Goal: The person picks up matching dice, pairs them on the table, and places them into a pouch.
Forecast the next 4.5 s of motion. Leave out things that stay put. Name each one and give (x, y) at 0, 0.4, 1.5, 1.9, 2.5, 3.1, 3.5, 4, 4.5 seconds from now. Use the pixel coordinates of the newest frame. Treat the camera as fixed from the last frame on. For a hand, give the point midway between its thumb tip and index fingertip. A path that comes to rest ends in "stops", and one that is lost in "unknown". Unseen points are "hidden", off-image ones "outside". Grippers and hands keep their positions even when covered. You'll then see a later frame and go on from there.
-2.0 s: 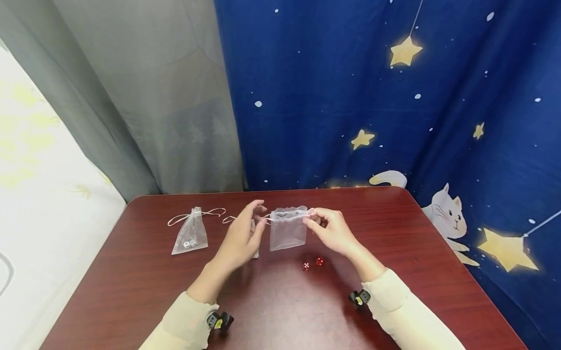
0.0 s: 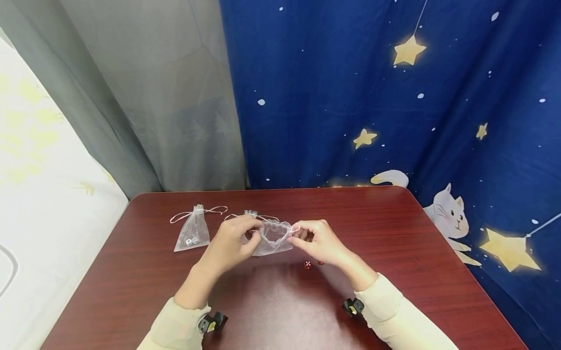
sheer white drawstring pouch: (274, 238) (276, 239) (280, 241) (277, 241) (285, 244) (277, 240) (276, 242) stops
red die with white pips: (308, 264) (308, 264) (306, 242) (300, 229) (286, 244) (271, 258) (270, 259) stops
right hand: (284, 240) (296, 256) (298, 246) (293, 232) (273, 229) (297, 230) (310, 243) (314, 258) (314, 262)

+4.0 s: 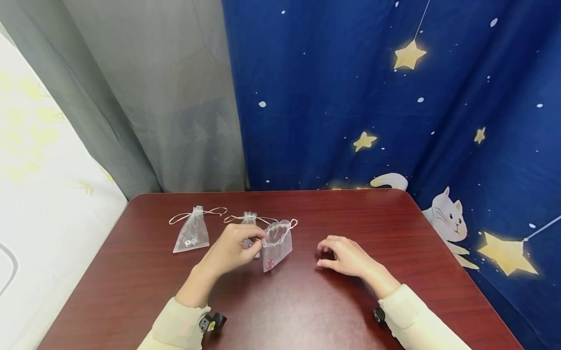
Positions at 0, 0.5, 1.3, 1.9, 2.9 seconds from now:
red die with white pips: (320, 261) (321, 261) (318, 259) (311, 238) (289, 232)
right hand: (313, 260) (313, 264) (312, 266) (303, 243) (281, 236)

